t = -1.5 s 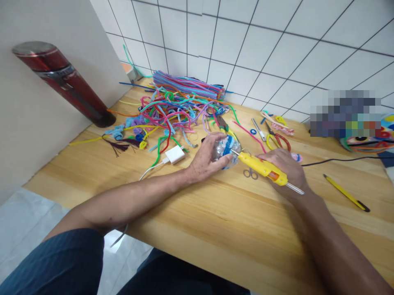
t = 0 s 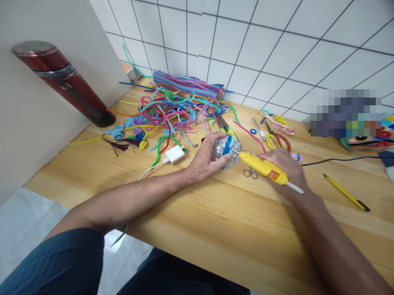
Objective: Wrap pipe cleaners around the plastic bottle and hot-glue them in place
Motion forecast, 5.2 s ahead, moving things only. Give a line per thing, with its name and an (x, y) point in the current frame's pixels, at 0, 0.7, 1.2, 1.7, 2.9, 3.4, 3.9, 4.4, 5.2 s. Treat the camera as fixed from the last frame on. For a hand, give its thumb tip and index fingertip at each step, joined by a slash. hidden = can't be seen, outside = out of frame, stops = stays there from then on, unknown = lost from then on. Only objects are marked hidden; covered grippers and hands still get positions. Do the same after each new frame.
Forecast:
yellow hot glue gun: (265, 168) (265, 168) (267, 168) (266, 168) (266, 168) (266, 168) (357, 134) (325, 143) (325, 144)
right hand: (259, 164)/(254, 160) (259, 164)/(255, 160) (261, 164)/(255, 160) (260, 164)/(254, 160) (260, 164)/(253, 160) (258, 165)/(253, 161) (322, 139)/(324, 136) (313, 146)/(319, 148) (249, 164)/(251, 169)

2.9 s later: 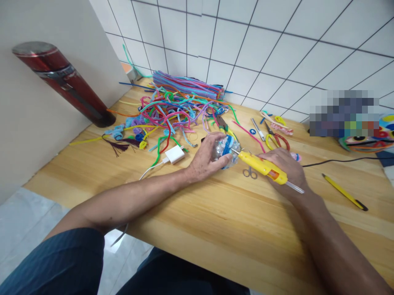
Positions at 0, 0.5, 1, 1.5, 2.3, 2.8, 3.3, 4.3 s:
yellow hot glue gun: (265, 168) (265, 168) (354, 134) (324, 143) stops
small metal scissors: (249, 170) (249, 170) (249, 170) (249, 170) (250, 169) (267, 158) (256, 148) (245, 150)
right hand: (260, 164)/(253, 160) (258, 164)/(253, 161) (320, 139)/(322, 136) (312, 146)/(317, 148) (248, 164)/(251, 169) (260, 158)/(259, 158) (248, 156)/(243, 158) (243, 157)/(238, 159)

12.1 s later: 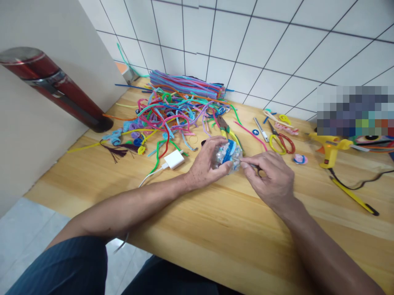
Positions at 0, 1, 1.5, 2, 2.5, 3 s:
small metal scissors: (247, 163) (248, 164) (248, 164) (264, 155) (261, 149) (252, 157)
clear plastic bottle with blue band: (228, 154) (229, 154) (229, 155) (229, 155) (230, 159) (234, 160)
right hand: (243, 163)/(238, 165) (245, 163)/(241, 164) (244, 162)/(241, 164) (261, 157)/(252, 152) (259, 148)/(252, 150) (252, 156)/(248, 156)

